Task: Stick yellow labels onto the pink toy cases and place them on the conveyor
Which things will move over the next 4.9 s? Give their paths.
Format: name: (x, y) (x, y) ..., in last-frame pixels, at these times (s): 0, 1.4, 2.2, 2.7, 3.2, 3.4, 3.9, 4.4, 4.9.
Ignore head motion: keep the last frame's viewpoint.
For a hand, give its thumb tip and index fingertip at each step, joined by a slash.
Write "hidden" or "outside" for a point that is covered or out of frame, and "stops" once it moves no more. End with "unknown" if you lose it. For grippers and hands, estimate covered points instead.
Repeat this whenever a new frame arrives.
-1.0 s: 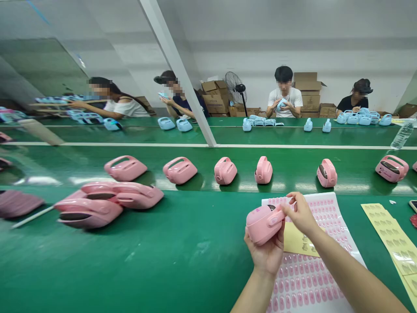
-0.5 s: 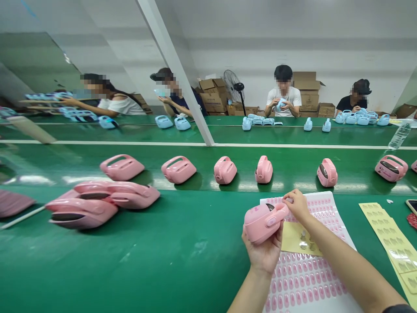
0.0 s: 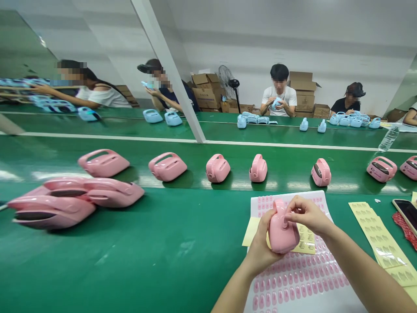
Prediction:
pink toy case: (283, 230) (292, 178) (309, 170) stops
pink toy case: (321, 173) (321, 173) (336, 178) (251, 219) (239, 219) (242, 220) (246, 221) (247, 223) (237, 219)
yellow label sheet: (279, 237) (279, 237) (295, 242) (291, 245) stops
left hand: (287, 250)/(276, 212) (287, 236)/(282, 215) (288, 234)/(290, 227) (230, 227)/(242, 207) (223, 224)/(239, 205) (229, 225)/(244, 206) (234, 226)/(248, 206) (232, 230)/(249, 211) (215, 226)/(229, 205)
right hand: (282, 218)/(287, 218) (301, 175)/(303, 178) (349, 172)/(345, 171) (273, 194)/(270, 195) (261, 204)/(262, 208) (253, 214)/(256, 216) (260, 211)/(261, 219) (274, 200)/(278, 192) (265, 200)/(263, 199)

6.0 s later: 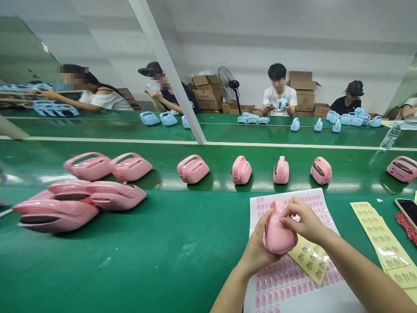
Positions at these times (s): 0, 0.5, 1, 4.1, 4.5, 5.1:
pink toy case: (280, 230) (285, 233) (287, 236) (279, 235) (278, 230) (324, 179)
yellow label sheet: (303, 250) (303, 250) (306, 255) (293, 257) stops
left hand: (281, 253)/(271, 211) (284, 255)/(276, 216) (289, 251)/(277, 219) (271, 224)/(271, 213) (262, 220)/(272, 210) (279, 224)/(285, 221)
right hand: (281, 219)/(283, 225) (286, 228)/(284, 202) (306, 235)/(303, 234) (287, 229)/(293, 233) (301, 213)/(302, 216) (333, 179)/(336, 166)

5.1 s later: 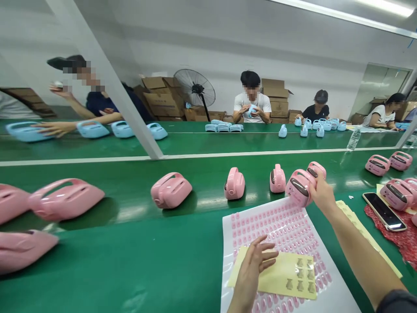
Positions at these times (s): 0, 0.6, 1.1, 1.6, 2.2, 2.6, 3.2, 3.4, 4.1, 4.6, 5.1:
pink toy case: (300, 188) (298, 179) stops
pink toy case: (278, 179) (280, 180) (253, 194) (202, 245) (215, 245) (218, 248) (218, 249) (219, 248) (208, 246) (265, 250) (267, 250)
yellow label sheet: (274, 272) (281, 273) (277, 296) stops
left hand: (259, 243)/(267, 237) (287, 272)/(296, 275) (247, 243)/(246, 229) (172, 268)/(182, 241) (185, 255)/(209, 229) (201, 255)/(224, 229) (200, 256)/(222, 229) (199, 256)/(221, 229) (186, 260)/(198, 231) (269, 272)/(256, 228) (270, 270)/(259, 229)
right hand: (311, 184)/(313, 171) (284, 174)/(290, 162) (265, 188)/(270, 170) (240, 214)/(241, 200) (249, 214)/(256, 204) (237, 233)/(248, 222) (235, 237)/(240, 219) (245, 216)/(251, 200) (243, 207)/(243, 198) (265, 235)/(264, 217) (269, 236)/(262, 220)

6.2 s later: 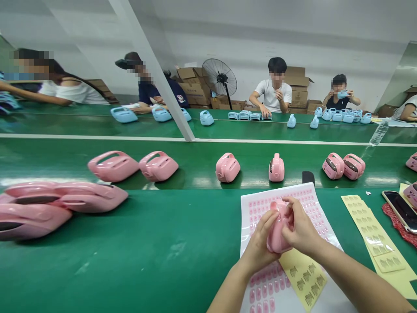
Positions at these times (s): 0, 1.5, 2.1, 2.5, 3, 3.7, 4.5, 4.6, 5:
pink toy case: (280, 228) (274, 227) (267, 228) (268, 225) (269, 231) (266, 230) (325, 165) (324, 162) (336, 165)
pink toy case: (276, 168) (276, 168) (276, 168) (276, 168) (276, 168) (276, 168) (276, 168) (276, 168) (299, 161)
yellow label sheet: (300, 270) (294, 262) (289, 260) (294, 267) (294, 267) (294, 267) (288, 248) (288, 245) (293, 247)
left hand: (283, 244)/(278, 214) (286, 234)/(272, 203) (261, 211)/(263, 205) (257, 211)/(261, 204) (263, 218)/(259, 204) (263, 217)/(259, 204) (289, 245)/(290, 233) (288, 248)/(291, 233) (290, 248)/(294, 229)
right hand: (285, 226)/(282, 201) (301, 260)/(297, 264) (297, 271)/(297, 271) (303, 239)/(304, 241) (278, 223)/(283, 225) (281, 219)/(284, 224) (330, 168)/(332, 156) (329, 165)/(332, 154) (296, 161)/(304, 153)

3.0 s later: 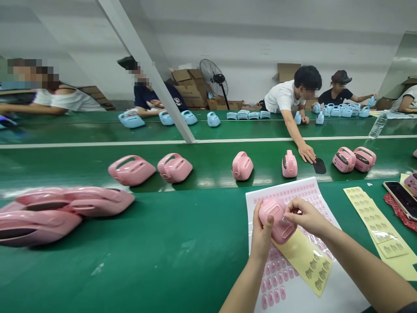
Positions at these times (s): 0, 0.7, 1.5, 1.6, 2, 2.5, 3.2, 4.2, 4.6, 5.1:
pink toy case: (277, 220) (274, 219) (326, 158) (326, 155) (338, 156) stops
pink toy case: (289, 164) (289, 164) (289, 164) (289, 164) (302, 154) (289, 171) (281, 215) (296, 217) (293, 220) (291, 218)
yellow label sheet: (302, 256) (302, 256) (294, 239) (294, 237) (299, 238) (290, 225) stops
left hand: (269, 212)/(263, 199) (268, 211)/(263, 200) (295, 237)/(295, 226) (294, 240)/(295, 226) (296, 239)/(299, 222) (269, 216)/(270, 198) (266, 208)/(271, 200) (280, 203)/(278, 202) (275, 208)/(276, 204) (275, 210)/(274, 204)
right hand: (284, 216)/(288, 217) (286, 212)/(289, 216) (331, 162)/(332, 150) (330, 159)/(332, 148) (297, 157)/(305, 149) (304, 170)/(302, 159) (308, 225)/(309, 227) (305, 223)/(304, 226) (304, 227)/(303, 230) (303, 228)/(301, 231)

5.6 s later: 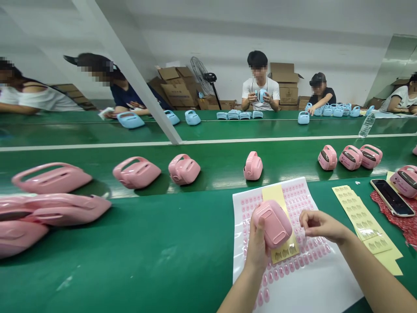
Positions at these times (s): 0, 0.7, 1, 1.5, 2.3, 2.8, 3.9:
pink toy case: (272, 223) (274, 225) (273, 225) (273, 225) (255, 217) (326, 198) (336, 196)
yellow label sheet: (280, 224) (280, 224) (280, 224) (280, 224) (286, 219) (287, 215) (206, 244)
white sheet of pink stickers: (284, 243) (284, 243) (284, 243) (284, 243) (284, 243) (284, 243) (272, 245)
left hand: (261, 215)/(262, 204) (261, 216)/(260, 204) (261, 216)/(260, 204) (281, 225)/(262, 205) (234, 217)/(247, 204) (288, 234)/(284, 218) (214, 233)/(207, 223)
right hand: (301, 234)/(305, 232) (275, 223)/(279, 225) (276, 222)/(279, 221) (279, 214)/(283, 216) (293, 222)/(290, 211) (337, 194)/(338, 175) (296, 192)/(302, 177)

